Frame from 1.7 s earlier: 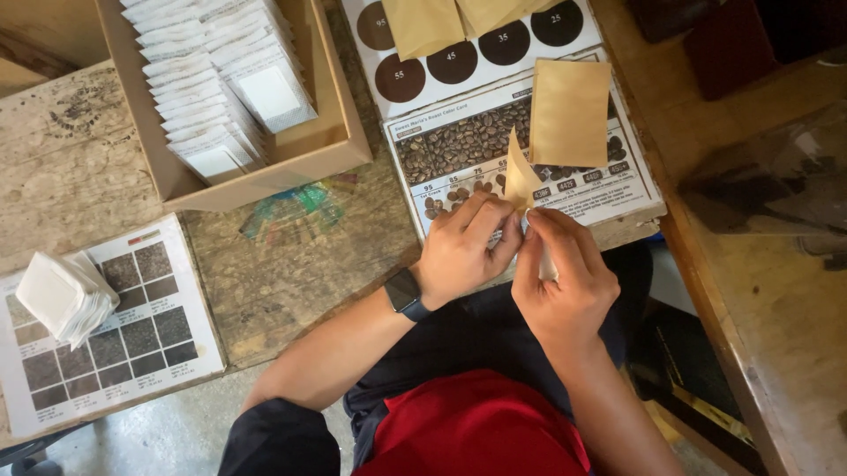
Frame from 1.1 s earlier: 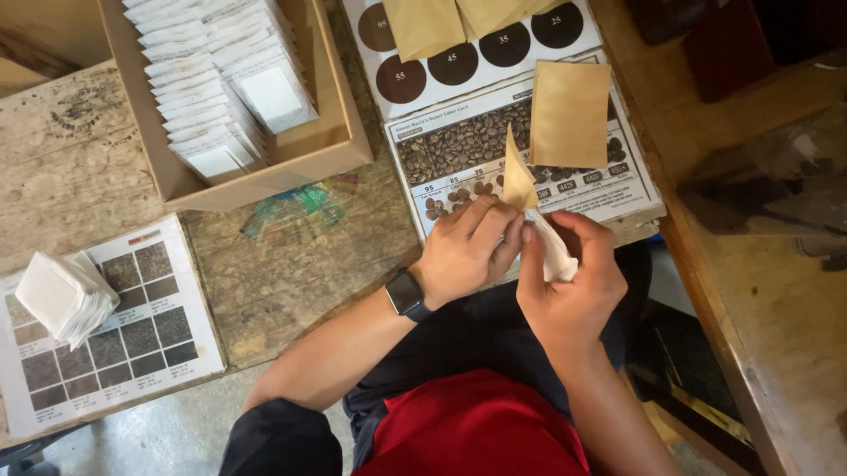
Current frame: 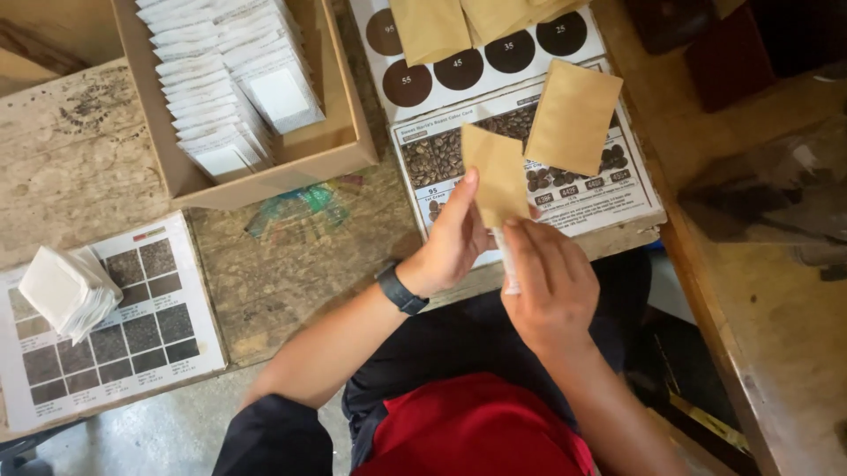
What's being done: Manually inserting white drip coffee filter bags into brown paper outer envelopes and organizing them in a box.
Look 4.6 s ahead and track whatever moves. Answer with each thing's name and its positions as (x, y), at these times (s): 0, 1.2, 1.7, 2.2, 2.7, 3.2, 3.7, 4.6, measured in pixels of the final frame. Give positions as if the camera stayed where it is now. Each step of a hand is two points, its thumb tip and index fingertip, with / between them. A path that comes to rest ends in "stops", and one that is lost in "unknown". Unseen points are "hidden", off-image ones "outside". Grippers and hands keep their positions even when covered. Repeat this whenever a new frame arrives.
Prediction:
brown paper envelope: (496, 176) (461, 176) (459, 175) (526, 175) (505, 180) (480, 160) (492, 165) (430, 159)
white drip coffee filter bag: (507, 262) (477, 256) (475, 249) (582, 215) (545, 235) (514, 246) (517, 248) (472, 227)
left hand: (475, 170)/(523, 178) (474, 178)/(506, 166) (480, 183)/(505, 179) (539, 230)/(514, 210) (523, 229)/(509, 242) (515, 227)/(498, 241) (439, 171)/(512, 162) (443, 178)/(472, 127)
right hand: (508, 234)/(502, 219) (489, 229)/(475, 234) (490, 225)/(476, 231) (563, 211)/(562, 224) (536, 230)/(531, 207) (521, 234)/(507, 210) (536, 234)/(516, 220) (504, 248)/(517, 224)

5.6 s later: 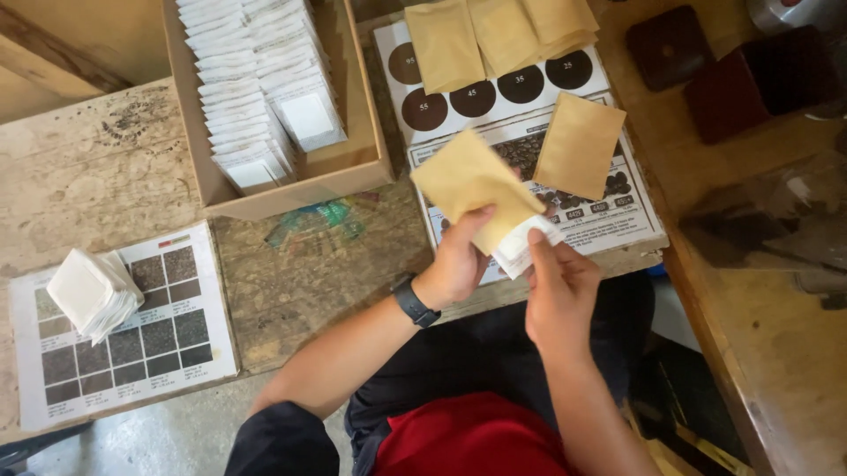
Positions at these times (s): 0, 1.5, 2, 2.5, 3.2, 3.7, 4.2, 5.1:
brown paper envelope: (475, 189) (528, 202) (519, 216) (519, 214) (479, 186) (404, 22) (395, 45) (387, 58)
brown paper envelope: (580, 145) (580, 145) (580, 145) (580, 145) (580, 145) (580, 145) (580, 145) (566, 133)
left hand: (491, 207)/(509, 175) (528, 247)/(521, 257) (535, 261)/(525, 275) (526, 248)/(520, 265) (481, 202)/(498, 222) (517, 220)/(511, 237) (524, 226)/(514, 240) (537, 231)/(530, 243)
right hand: (538, 236)/(529, 269) (541, 248)/(536, 236) (533, 244)/(541, 255) (532, 259)/(519, 233) (522, 203)/(502, 189) (443, 25)/(427, 30) (442, 94)/(418, 89) (548, 163)/(552, 134)

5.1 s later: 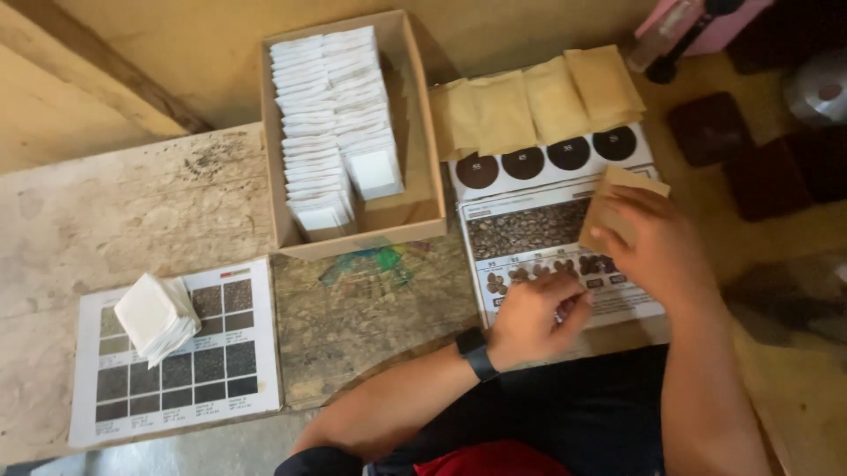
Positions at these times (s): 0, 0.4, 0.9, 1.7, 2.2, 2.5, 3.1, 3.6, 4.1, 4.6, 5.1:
brown paper envelope: (619, 205) (626, 215) (630, 224) (595, 253) (566, 260) (562, 259) (539, 259) (570, 267) (530, 273) (513, 259) (529, 272)
left hand: (590, 296)/(581, 307) (585, 298)/(578, 307) (576, 284)/(576, 294) (564, 257)/(543, 232) (581, 287)/(567, 278) (582, 291)/(573, 282) (574, 283)/(568, 287) (533, 239)/(561, 264) (542, 246)/(550, 214) (520, 241)/(531, 200) (546, 262)/(567, 228)
right hand: (596, 228)/(602, 201) (619, 261)/(616, 242) (657, 230)/(656, 227) (610, 267)/(602, 250) (582, 295)/(563, 261) (593, 293)/(575, 259) (591, 284)/(576, 274) (596, 279)/(588, 279) (541, 295)/(541, 287) (547, 315)/(552, 299) (512, 327)/(521, 299)

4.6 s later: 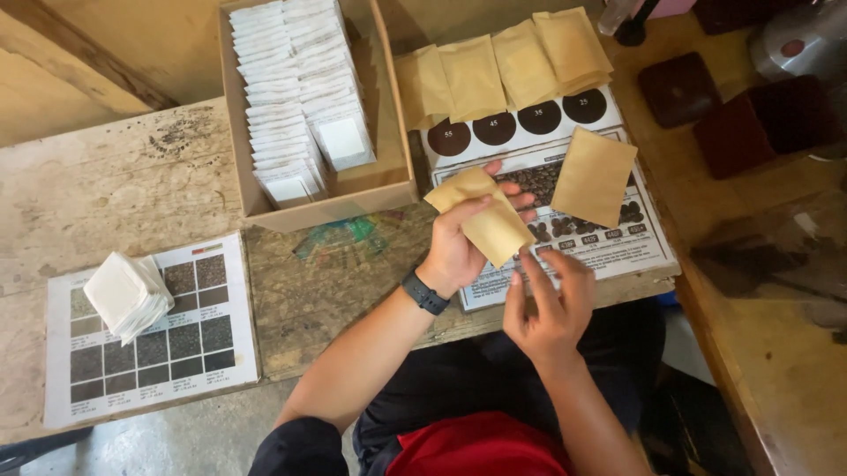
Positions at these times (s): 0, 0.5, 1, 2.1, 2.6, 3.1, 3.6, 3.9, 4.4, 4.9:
brown paper envelope: (480, 216) (496, 228) (491, 222) (509, 239) (500, 236) (490, 228) (496, 235) (497, 250) (506, 255) (508, 226)
white drip coffee filter bag: (344, 139) (344, 139) (344, 139) (344, 139) (344, 139) (344, 139) (344, 139) (342, 140) (347, 143) (385, 113)
left hand: (489, 200)/(500, 160) (514, 219)/(535, 186) (497, 204)/(517, 162) (498, 211)/(524, 163) (499, 211)/(522, 169) (484, 188)/(500, 165) (487, 183)/(498, 181) (484, 183)/(497, 191) (492, 181)/(508, 182) (492, 177)/(509, 179)
right hand: (518, 272)/(522, 256) (487, 289)/(494, 262) (481, 288)/(500, 250) (534, 278)/(521, 266) (515, 275)/(510, 269) (493, 295)/(488, 282) (357, 135)/(350, 114) (349, 132)/(339, 95) (353, 118)/(359, 119) (424, 105)/(409, 90)

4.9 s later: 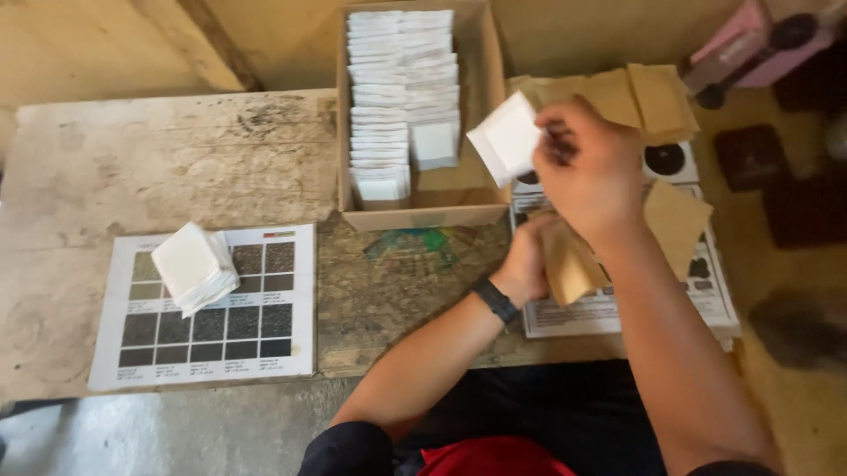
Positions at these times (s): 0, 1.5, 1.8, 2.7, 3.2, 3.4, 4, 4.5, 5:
brown paper envelope: (572, 262) (562, 259) (569, 262) (572, 251) (574, 245) (582, 242) (583, 229) (574, 234) (572, 233)
white drip coffee filter bag: (508, 138) (626, 310) (626, 310) (634, 304) (616, 307) (620, 300) (622, 296) stops
left hand: (565, 211)/(579, 216) (543, 210)/(568, 202) (555, 222)/(577, 207) (589, 258)/(607, 228) (596, 276)/(616, 230) (610, 280)/(634, 231) (605, 251)/(639, 242) (600, 265)/(635, 245) (599, 274)/(629, 243)
right hand: (549, 137)/(541, 121) (622, 325)/(639, 312) (625, 319)/(636, 303) (626, 307)/(636, 292) (614, 305)/(621, 286) (617, 304)/(627, 284) (615, 298)/(624, 279) (617, 294)/(627, 275) (622, 294)/(630, 273)

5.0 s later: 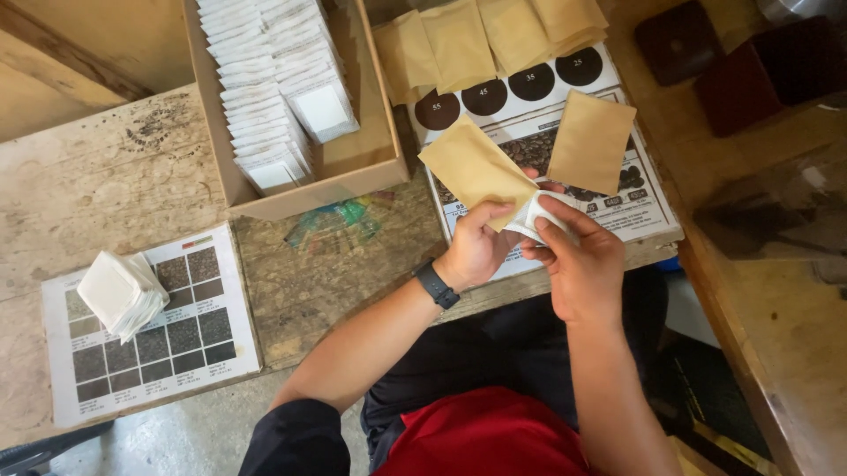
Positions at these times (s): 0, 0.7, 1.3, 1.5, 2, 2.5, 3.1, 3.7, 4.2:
brown paper envelope: (476, 172) (475, 171) (478, 172) (482, 171) (531, 166) (482, 184) (479, 183) stops
white drip coffee filter bag: (541, 218) (544, 219) (547, 219) (552, 218) (593, 221) (499, 251) (494, 253) (502, 248) (501, 251)
left hand: (510, 208)/(538, 168) (508, 212)/(541, 169) (514, 201)/(544, 182) (516, 210)/(553, 180) (492, 171)/(541, 179) (497, 186)/(529, 166) (484, 188)/(519, 163) stops
right hand: (541, 222)/(548, 199) (535, 221)/(542, 199) (539, 219)/(550, 208) (541, 218)/(557, 208) (584, 217)/(578, 222) (517, 248)/(500, 230) (514, 251)/(495, 238) (522, 239)/(505, 230) (517, 242)/(503, 236)

